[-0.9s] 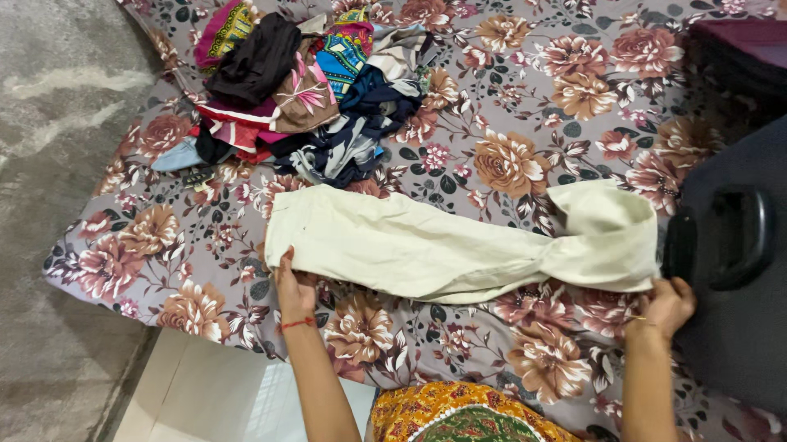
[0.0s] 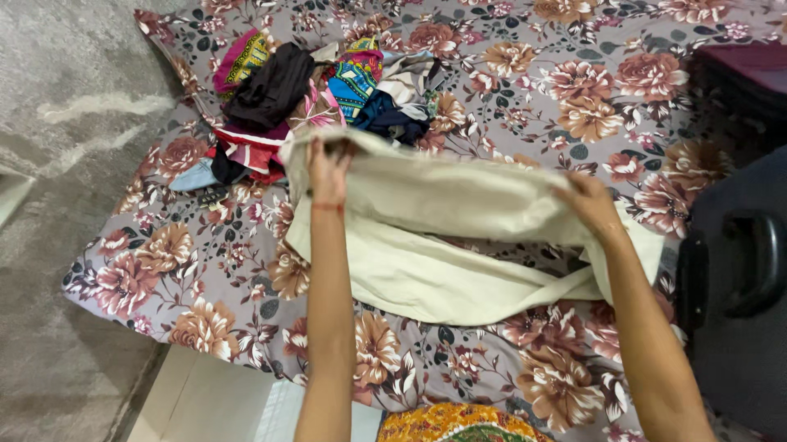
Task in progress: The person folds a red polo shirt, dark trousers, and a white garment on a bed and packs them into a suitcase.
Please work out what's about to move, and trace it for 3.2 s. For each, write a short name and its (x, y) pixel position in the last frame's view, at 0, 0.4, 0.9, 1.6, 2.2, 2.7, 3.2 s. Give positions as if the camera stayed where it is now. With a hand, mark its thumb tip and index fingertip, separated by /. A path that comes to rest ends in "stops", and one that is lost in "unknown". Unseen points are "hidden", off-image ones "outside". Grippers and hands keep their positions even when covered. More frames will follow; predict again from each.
cream white trousers: (449, 215) (447, 216) (435, 221) (418, 254) (419, 244) (443, 251) (447, 223)
left hand: (315, 140)/(317, 131) (317, 211)/(302, 203) (314, 243)/(295, 232) (289, 305)/(298, 288) (278, 311)/(277, 299) (290, 301)/(271, 293) (302, 200)/(296, 195)
right hand: (555, 194)/(557, 182) (517, 281)/(511, 267) (526, 322)/(512, 302) (548, 379)/(537, 360) (562, 287)/(566, 288) (543, 227)/(543, 228) (518, 174)/(522, 171)

